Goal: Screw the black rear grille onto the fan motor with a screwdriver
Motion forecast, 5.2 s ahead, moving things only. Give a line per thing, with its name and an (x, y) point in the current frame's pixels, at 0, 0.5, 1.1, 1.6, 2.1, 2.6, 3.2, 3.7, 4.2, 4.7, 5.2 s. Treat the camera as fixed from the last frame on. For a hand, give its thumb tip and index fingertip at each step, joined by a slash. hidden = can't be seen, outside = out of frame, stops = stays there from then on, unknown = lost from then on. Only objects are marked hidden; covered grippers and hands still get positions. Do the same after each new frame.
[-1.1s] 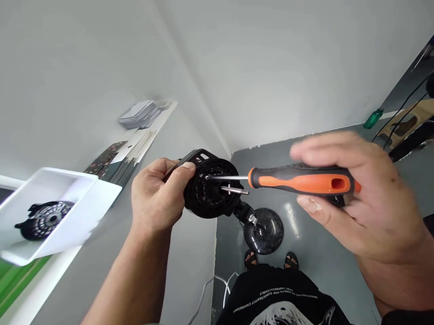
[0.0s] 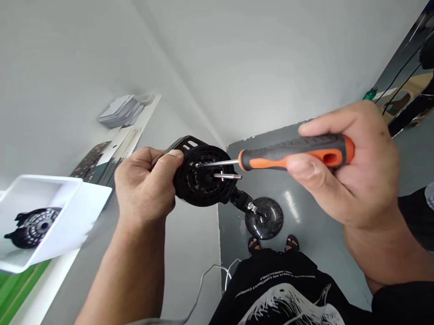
orange and black screwdriver: (277, 157) (273, 164) (272, 167) (272, 158) (276, 158) (277, 162) (277, 157) (273, 155) (278, 162) (274, 160) (273, 155)
left hand: (177, 155)/(168, 166) (177, 155)/(166, 168) (181, 154)/(169, 165) (183, 153)/(171, 163) (185, 153)/(173, 162) (185, 153)/(172, 163) (187, 152)/(177, 162) (187, 152)/(178, 162) (189, 152)/(180, 161) (187, 153)/(177, 163) (188, 153)/(181, 163)
right hand: (283, 170)/(301, 146) (280, 185)/(289, 152) (282, 188)/(287, 148) (288, 176)/(296, 136) (292, 168)/(303, 142) (289, 181)/(297, 129) (294, 180)/(305, 126) (298, 160)/(306, 128) (295, 165)/(302, 148) (289, 176)/(308, 114) (298, 167)/(308, 132)

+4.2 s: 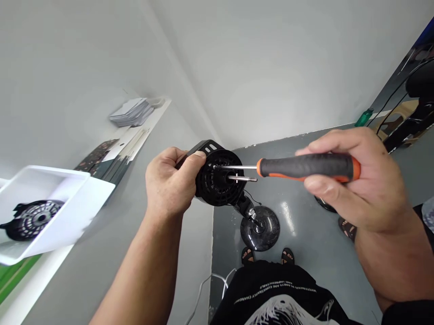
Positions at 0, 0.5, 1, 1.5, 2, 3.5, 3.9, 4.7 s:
right hand: (303, 171)/(309, 157) (297, 180)/(315, 129) (304, 173)/(315, 144) (301, 175)/(316, 151) (300, 188)/(314, 136) (296, 187)/(299, 153) (302, 169)/(314, 139) (293, 175)/(309, 141)

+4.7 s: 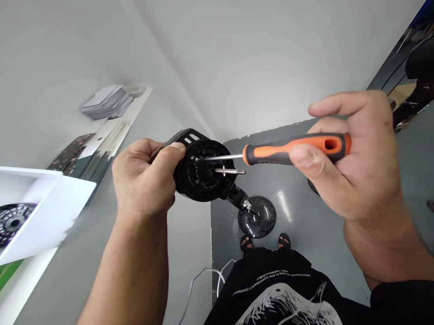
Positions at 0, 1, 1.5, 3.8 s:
orange and black screwdriver: (277, 153) (280, 162) (277, 154) hidden
right hand: (286, 166)/(303, 126) (274, 182)/(294, 144) (284, 171)/(297, 134) unknown

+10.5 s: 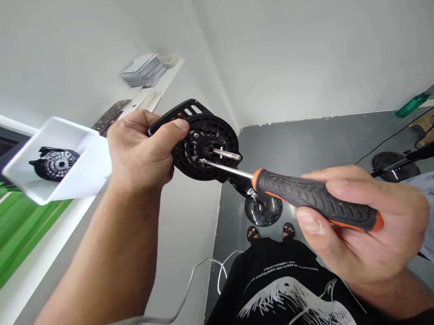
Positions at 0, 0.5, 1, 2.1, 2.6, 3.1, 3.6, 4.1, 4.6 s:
orange and black screwdriver: (295, 191) (299, 193) (300, 179) (303, 179) (301, 170) (305, 170) (306, 177) (307, 175) (306, 171)
left hand: (183, 120)/(166, 127) (189, 124)/(169, 129) (197, 122)/(176, 127) (202, 121)/(181, 126) (204, 121)/(184, 127) (206, 121)/(186, 126) (207, 122)/(187, 128) stops
right hand: (295, 211)/(320, 198) (299, 211)/(314, 195) (310, 192)/(329, 168) (306, 200)/(329, 160) (308, 196)/(334, 147) (317, 194)/(336, 157) (314, 194)/(328, 159) (312, 196)/(329, 150) (330, 192)/(344, 158)

